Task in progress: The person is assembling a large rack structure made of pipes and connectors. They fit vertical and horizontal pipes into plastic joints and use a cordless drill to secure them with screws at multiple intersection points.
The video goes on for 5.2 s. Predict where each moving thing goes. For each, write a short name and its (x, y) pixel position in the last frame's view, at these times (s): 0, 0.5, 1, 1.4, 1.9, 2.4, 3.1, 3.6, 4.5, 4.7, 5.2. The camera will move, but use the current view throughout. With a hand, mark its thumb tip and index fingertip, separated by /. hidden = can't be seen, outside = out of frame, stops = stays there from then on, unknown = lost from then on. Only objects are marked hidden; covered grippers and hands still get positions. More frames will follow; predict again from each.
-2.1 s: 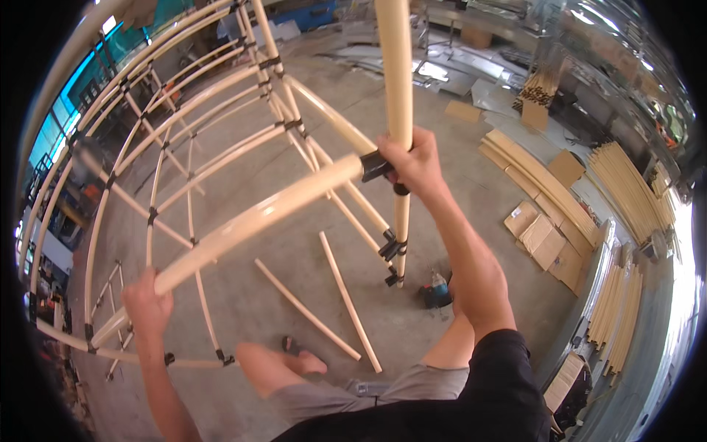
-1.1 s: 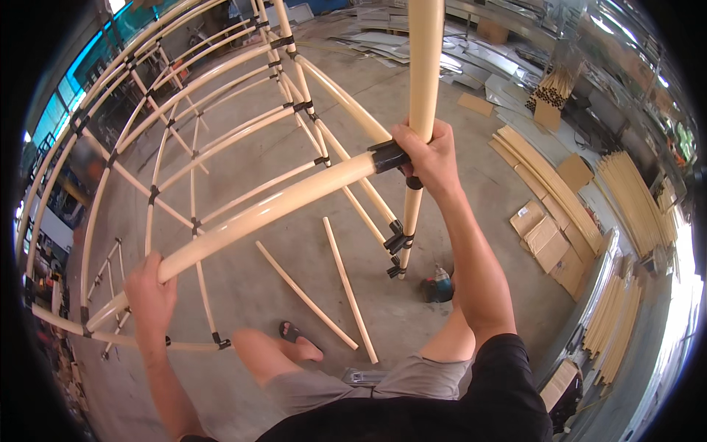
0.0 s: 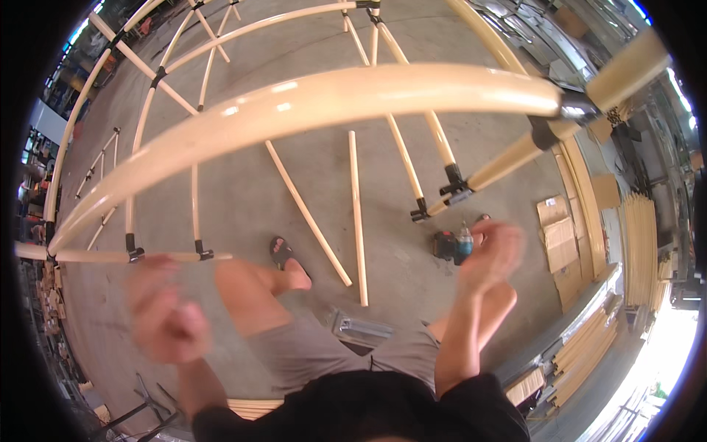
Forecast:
beige pipe: (357, 218) (356, 233) (367, 195) (275, 246) (255, 238) (248, 220) (291, 202) (291, 210) (288, 210) (290, 208) (302, 207)
left hand: (192, 287)/(171, 270) (255, 305)/(246, 293) (269, 277)/(259, 268) (186, 222)/(198, 213) (167, 236)/(176, 230) (160, 231)/(168, 231) (154, 232)/(162, 230) (389, 221)/(388, 181) (432, 188)/(421, 168) (429, 182)/(416, 168) (428, 185)/(414, 172)
right hand: (491, 230)/(486, 229) (353, 279)/(365, 271) (397, 244)/(402, 252) (419, 278)/(420, 264) (394, 241)/(398, 224) (360, 205)/(384, 194) (335, 212)/(374, 196) (451, 216)/(446, 214) (451, 173)/(433, 172) (441, 159)/(425, 162) (438, 166)/(423, 171)

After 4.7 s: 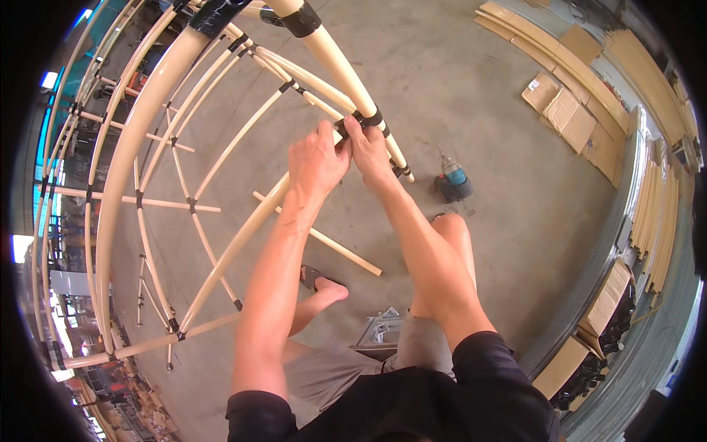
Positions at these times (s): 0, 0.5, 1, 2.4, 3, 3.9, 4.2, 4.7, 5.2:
beige pipe: (237, 241) (244, 234) (243, 241) (262, 234) stops
beige pipe: (316, 234) (316, 234) (316, 234) (331, 234) (325, 270) (321, 251) (324, 246) (318, 252) (321, 253)
left hand: (352, 144)/(329, 141) (354, 148)/(333, 145) (356, 149)/(342, 137) (312, 271)/(299, 245) (306, 282)/(301, 274) (316, 270)/(305, 254) (362, 220)/(358, 200) (350, 223)/(353, 213) (359, 235)/(357, 211)
right hand: (348, 117)/(341, 129) (351, 124)/(346, 138) (356, 123)/(347, 136) (390, 223)/(410, 216) (384, 243)/(399, 229) (364, 210)/(366, 211) (366, 213)/(361, 207) (390, 164)/(396, 157) (400, 156)/(410, 153)

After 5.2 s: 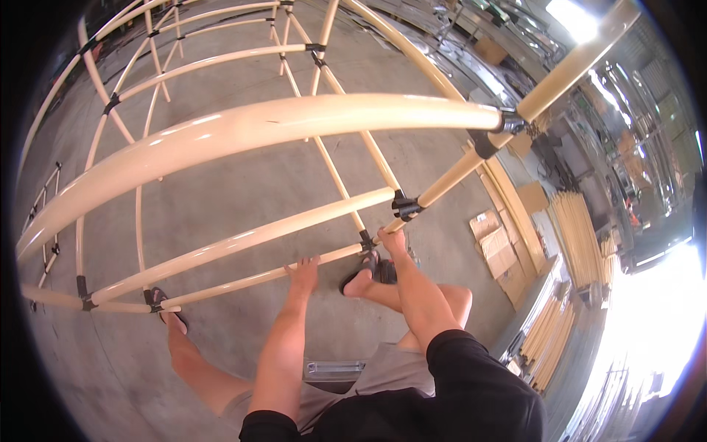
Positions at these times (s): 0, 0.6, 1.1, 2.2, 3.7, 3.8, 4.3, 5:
left hand: (310, 276)/(316, 255) (345, 253)/(343, 239) (343, 259)/(345, 246) (352, 259)/(348, 248) (380, 216)/(381, 191) (377, 211)/(379, 189) (393, 215)/(386, 200) (380, 237)/(379, 211)
right hand: (378, 229)/(384, 231) (361, 241)/(365, 242) (360, 242)/(364, 243) (356, 243)/(362, 245) (397, 210)/(373, 209) (395, 202)/(372, 204) (404, 209)/(384, 219) (415, 198)/(394, 194)

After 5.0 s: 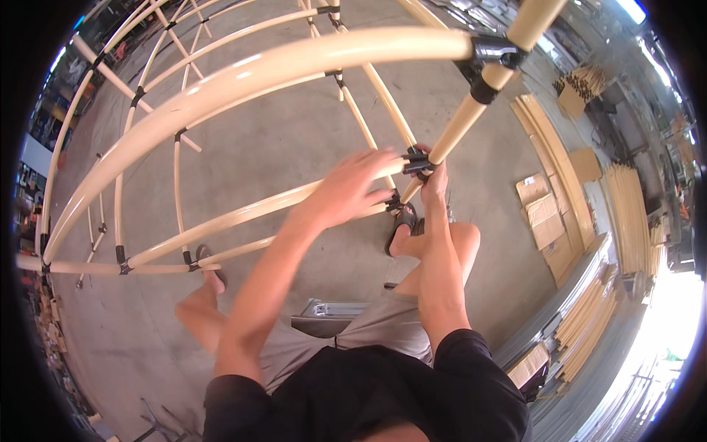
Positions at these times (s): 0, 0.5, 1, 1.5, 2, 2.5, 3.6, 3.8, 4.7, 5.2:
teal and black cordless drill: (419, 227) (419, 227) (419, 227) (419, 227) (456, 225) (534, 248) hidden hidden hidden hidden
left hand: (388, 192)/(387, 163) (98, 271)/(105, 258) (99, 270)/(111, 258) (111, 257)/(119, 256) (126, 248)/(128, 255) (130, 243)/(131, 249) unknown
right hand: (440, 150)/(418, 146) (442, 151)/(424, 141) (438, 157)/(415, 149) (441, 241)/(464, 239) (441, 231)/(451, 240) (507, 200)/(519, 203) unknown

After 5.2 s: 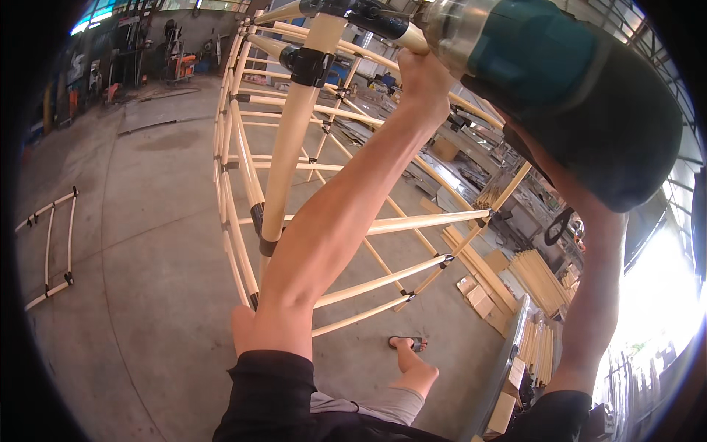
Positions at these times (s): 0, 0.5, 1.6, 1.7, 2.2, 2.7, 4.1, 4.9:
teal and black cordless drill: (558, 94) (567, 83) (559, 81) (556, 83) (565, 66) (475, 345) (332, 352) (321, 352)
left hand: (442, 32)/(446, 33) (449, 34)/(455, 49) (444, 43)/(444, 38) (445, 38)/(447, 37) (458, 42)/(455, 41) (301, 213)/(303, 203) (283, 226)/(272, 230) (286, 225)/(276, 233)
right hand: (514, 126)/(525, 100) (504, 104)/(517, 76) (487, 100)/(508, 85) (487, 106)/(506, 79) (510, 113)/(516, 69) (425, 326)/(437, 301) (318, 348)/(326, 330) (314, 343)/(323, 324)

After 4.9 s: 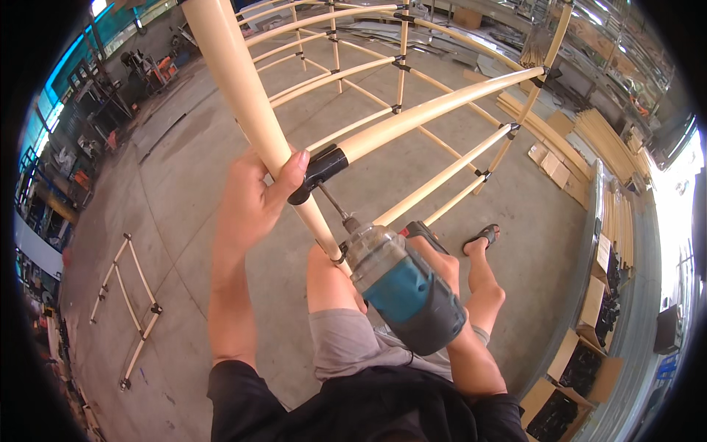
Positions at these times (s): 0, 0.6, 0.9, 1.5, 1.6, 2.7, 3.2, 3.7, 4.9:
teal and black cordless drill: (400, 285) (397, 289) (431, 314) (377, 305) (373, 310) (357, 282) (380, 316) (383, 308) (378, 314)
left hand: (304, 155)/(300, 168) (287, 156)/(288, 156) (276, 218)/(270, 203) (374, 228)/(360, 218) (371, 229)/(357, 218) (368, 233)/(353, 226) (363, 244)/(343, 245) stops
right hand: (389, 277)/(393, 251) (394, 281)/(394, 245) (413, 304)/(419, 285) (370, 306)/(373, 290) (369, 309)/(372, 295) (362, 289)/(364, 277) (375, 316)/(377, 302) stops

